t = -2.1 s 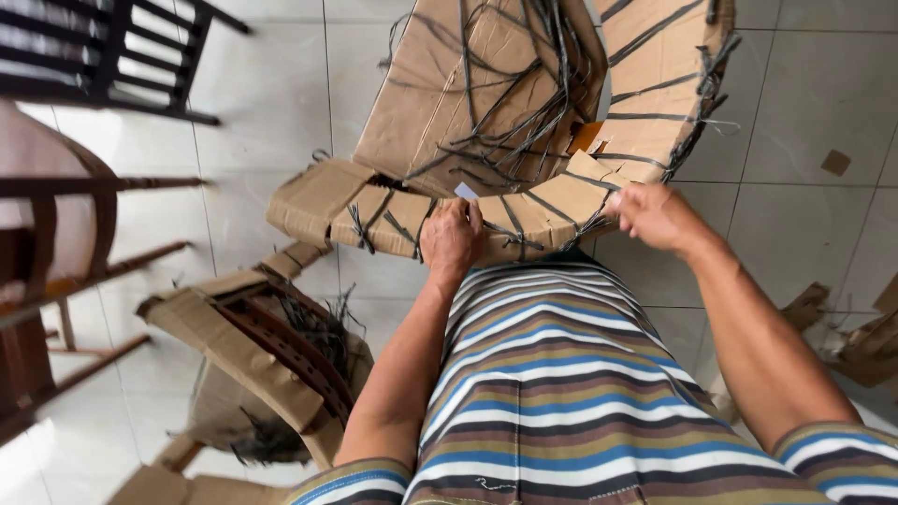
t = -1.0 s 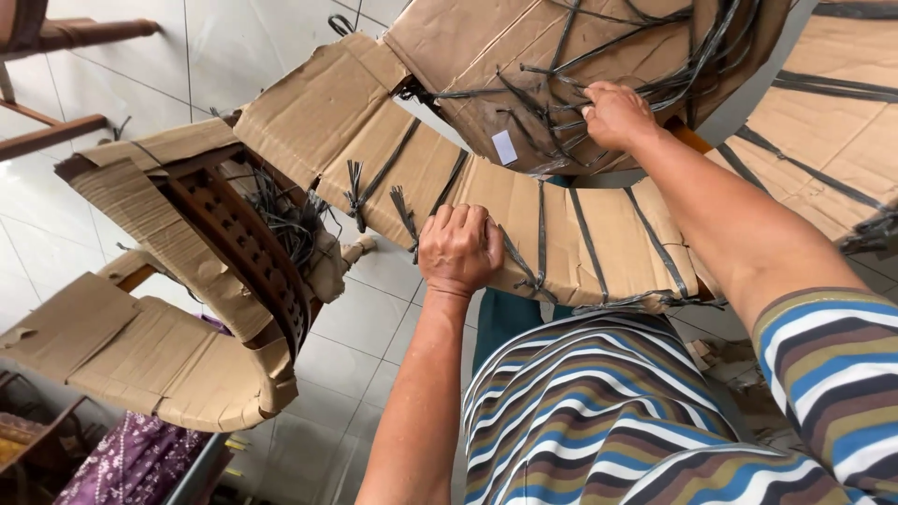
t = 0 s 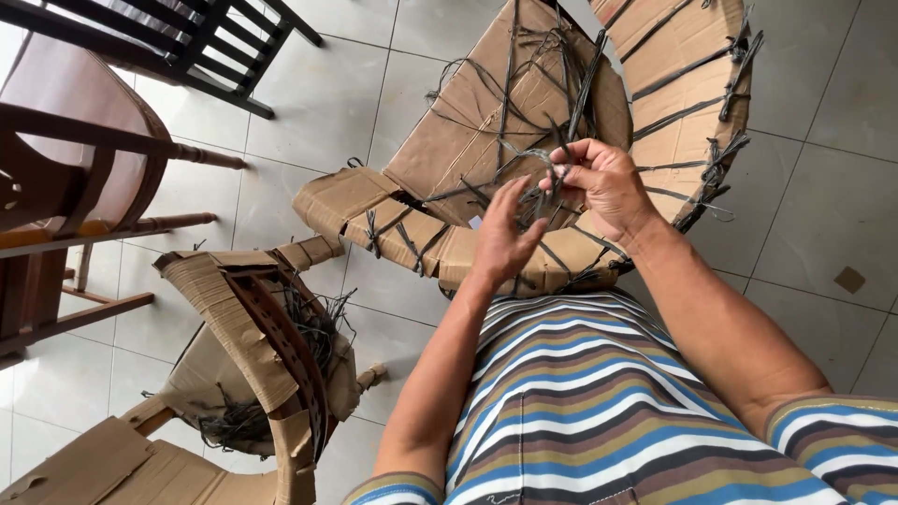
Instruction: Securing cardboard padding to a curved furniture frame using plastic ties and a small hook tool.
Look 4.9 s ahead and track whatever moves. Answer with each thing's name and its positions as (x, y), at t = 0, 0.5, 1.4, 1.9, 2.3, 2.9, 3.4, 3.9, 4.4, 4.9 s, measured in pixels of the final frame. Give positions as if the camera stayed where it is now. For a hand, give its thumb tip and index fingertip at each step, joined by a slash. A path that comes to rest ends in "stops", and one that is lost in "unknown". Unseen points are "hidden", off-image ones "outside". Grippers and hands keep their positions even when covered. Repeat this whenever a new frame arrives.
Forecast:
dark grey plastic tie: (544, 171) (529, 195) (536, 209) (517, 214) (494, 252) (485, 203) (471, 221) (475, 224) (473, 209) (468, 211)
left hand: (544, 224)/(530, 179) (547, 213)/(548, 227) (521, 191)/(543, 190) (430, 257)/(446, 256) (477, 247)/(486, 247) (424, 279)/(441, 285) (444, 258)/(448, 257) (447, 267)/(453, 274) (446, 287)/(453, 303) (438, 309)/(447, 321)
right hand: (550, 166)/(551, 155) (518, 205)/(518, 180) (545, 207)/(551, 227) (603, 156)/(610, 167) (497, 238)/(494, 251) (500, 209)/(497, 217) (486, 233)/(487, 231) (484, 236)/(483, 244) (475, 193)/(491, 201) (492, 192)/(499, 204)

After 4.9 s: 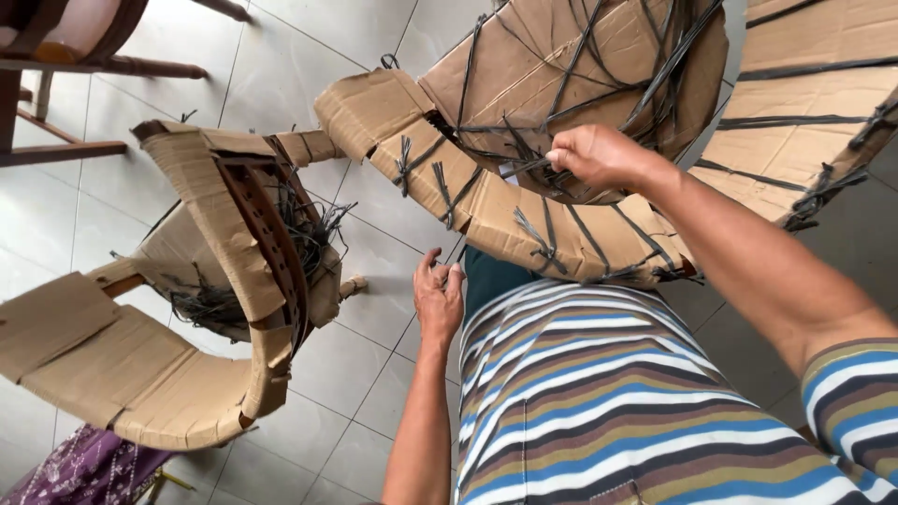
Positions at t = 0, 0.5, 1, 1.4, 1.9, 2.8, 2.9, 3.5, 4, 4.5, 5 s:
dark grey plastic tie: (519, 170) (502, 216) (504, 230) (491, 240) (485, 241) (471, 253) (468, 253) (474, 255) (479, 240) (484, 231) (474, 229)
left hand: (456, 268)/(461, 282) (479, 260)/(491, 271) (508, 245)/(506, 237) (499, 244)/(503, 243) (474, 236)/(478, 244) (455, 242)/(448, 235) (451, 249)/(443, 239) (481, 262)/(480, 270) (459, 268)/(466, 271) (479, 231)/(480, 228) (481, 233)/(482, 229)
right hand: (556, 157)/(557, 171) (504, 239)/(508, 240) (507, 250)/(513, 254) (493, 240)/(480, 225) (492, 240)/(498, 239) (487, 252)/(493, 258) (478, 252)/(486, 253) (477, 252)/(488, 251) (492, 215)/(502, 214) (489, 219)/(502, 228) (473, 227)/(466, 224)

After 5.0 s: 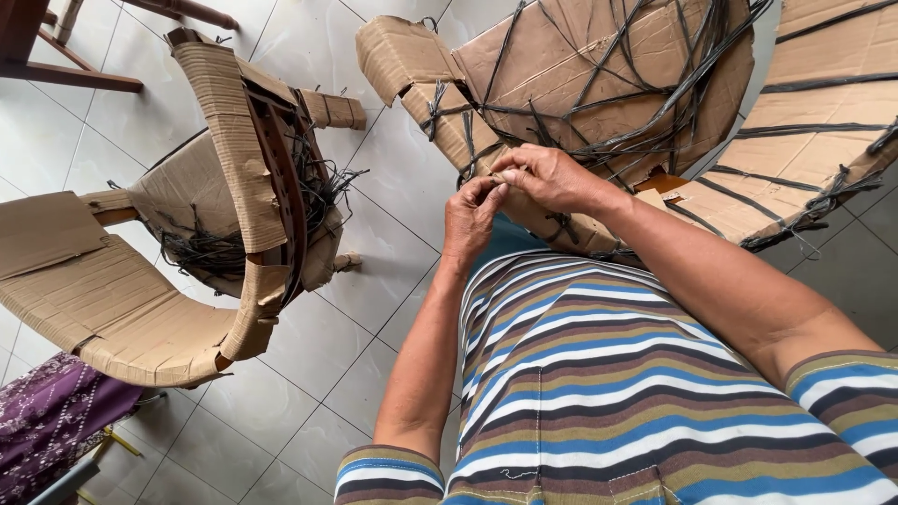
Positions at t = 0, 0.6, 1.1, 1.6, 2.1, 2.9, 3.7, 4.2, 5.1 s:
left hand: (505, 184)/(506, 181) (490, 174)/(493, 178) (494, 185)/(480, 164) (495, 190)/(486, 168) (494, 191)/(480, 171) (491, 185)/(495, 181) (485, 198)/(485, 192) (527, 145)/(519, 151) (524, 129)/(519, 139)
right hand: (501, 173)/(493, 171) (498, 184)/(498, 183) (499, 178)/(502, 178) (499, 173)/(497, 173) (497, 181)/(488, 181) (498, 177)/(499, 184) (517, 175)/(519, 175) (543, 176)/(538, 173) (548, 152)/(544, 150)

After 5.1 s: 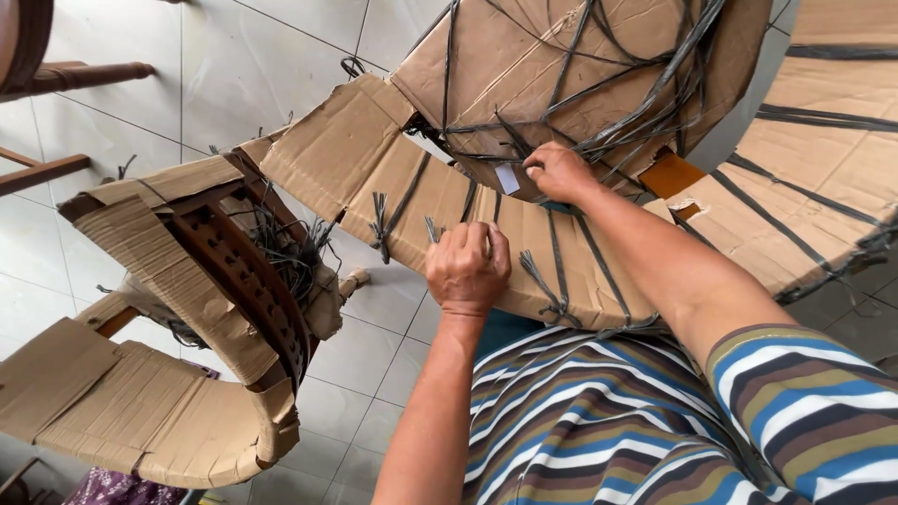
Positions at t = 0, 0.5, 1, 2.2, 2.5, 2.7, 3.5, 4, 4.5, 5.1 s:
dark grey plastic tie: hidden (533, 138) (531, 127) (551, 252) (556, 242) (483, 331) (473, 298) (437, 310) (505, 365) (521, 318)
left hand: (487, 227)/(484, 241) (480, 226)/(477, 239) (489, 233)/(482, 244) (440, 314)/(439, 325) (396, 312)/(398, 323) (498, 355)/(489, 360) (310, 341)/(316, 365) (148, 320)/(162, 309) (491, 367)/(505, 367) (366, 374)/(372, 392)
right hand: (528, 170)/(524, 164) (515, 165)/(515, 134) (556, 134)/(533, 99) (739, 234)/(714, 166) (738, 206)/(769, 149) (477, 334)/(460, 298) (641, 229)/(628, 260) (689, 269)/(690, 299) (635, 303)/(577, 321) (717, 195)/(713, 194)

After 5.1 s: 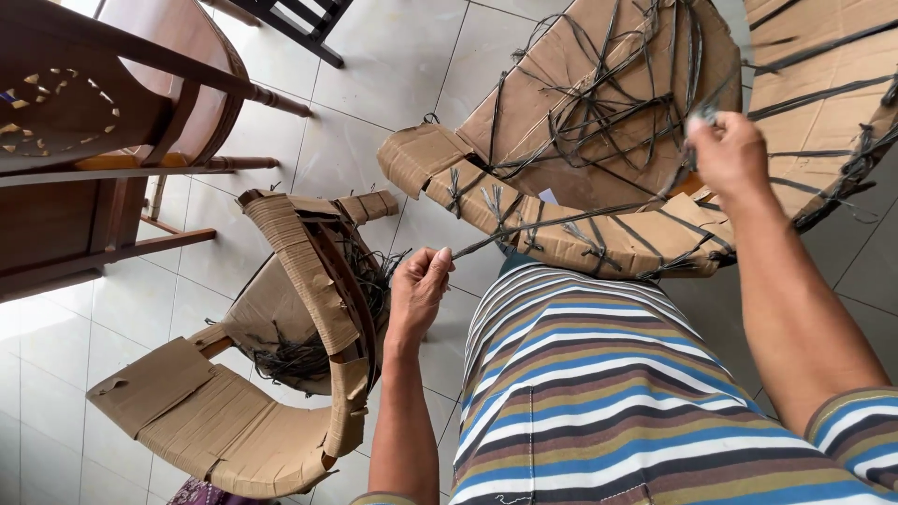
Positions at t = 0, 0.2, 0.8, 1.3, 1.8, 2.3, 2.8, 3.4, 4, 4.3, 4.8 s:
dark grey plastic tie: (561, 220) (551, 209) (513, 229) (506, 133) (498, 155) (485, 157) (482, 156) (458, 141) (383, 167) (395, 141) (378, 151)
left hand: (448, 251)/(450, 274) (491, 251)/(493, 267) (482, 230)/(484, 250) (377, 204)/(384, 218) (446, 221)/(450, 224) (456, 211)/(460, 212) (435, 199)/(440, 200) (366, 182)/(374, 180) (386, 167)/(393, 173) (394, 154)/(401, 157) (408, 160)/(414, 161)
right hand: (694, 120)/(696, 129) (618, 163)/(631, 117) (544, 217)/(546, 230) (539, 137)/(534, 150) (521, 150)/(522, 152) (476, 158)/(472, 165) (475, 159)/(475, 168) (477, 108)/(474, 109) (391, 179)/(410, 156) (400, 174)/(408, 155) (368, 145)/(356, 150)

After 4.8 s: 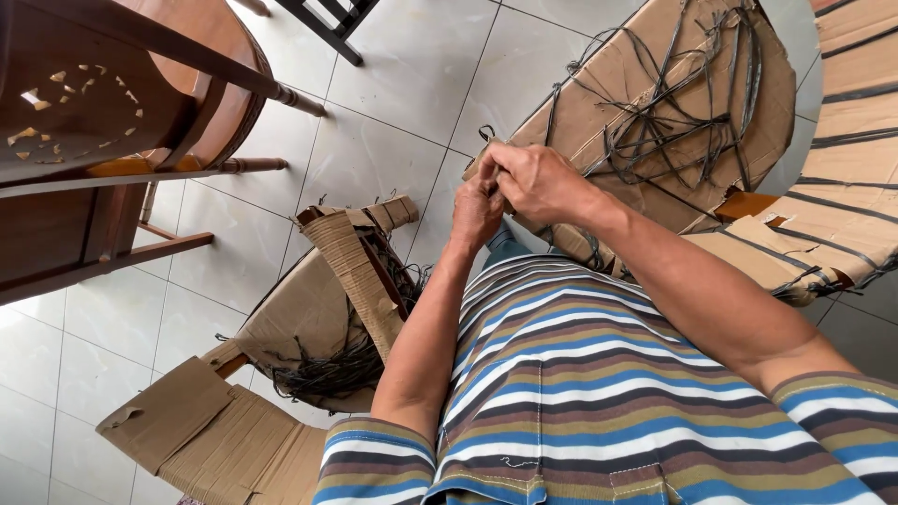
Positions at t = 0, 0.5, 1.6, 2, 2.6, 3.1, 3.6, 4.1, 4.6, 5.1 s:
dark grey plastic tie: (491, 175) (493, 160) (488, 169) (478, 160) (492, 179) (494, 176) (493, 180) (501, 196) (505, 192) (515, 181)
left hand: (510, 182)/(512, 182) (509, 165)/(501, 195) (488, 152)/(491, 176) (476, 153)/(484, 176) (496, 197)/(495, 186) (500, 195)/(496, 192) (497, 199)/(490, 198) (477, 219)/(477, 226) (459, 175)/(466, 196) (510, 182)/(498, 197)
right hand: (503, 173)/(486, 177) (511, 155)/(508, 151) (512, 174)/(506, 161) (497, 181)/(496, 183) (507, 189)/(504, 196) (504, 185)/(502, 189) (506, 181)/(506, 184) (522, 170)/(524, 176) (519, 173)/(532, 177) (514, 144)/(529, 167)

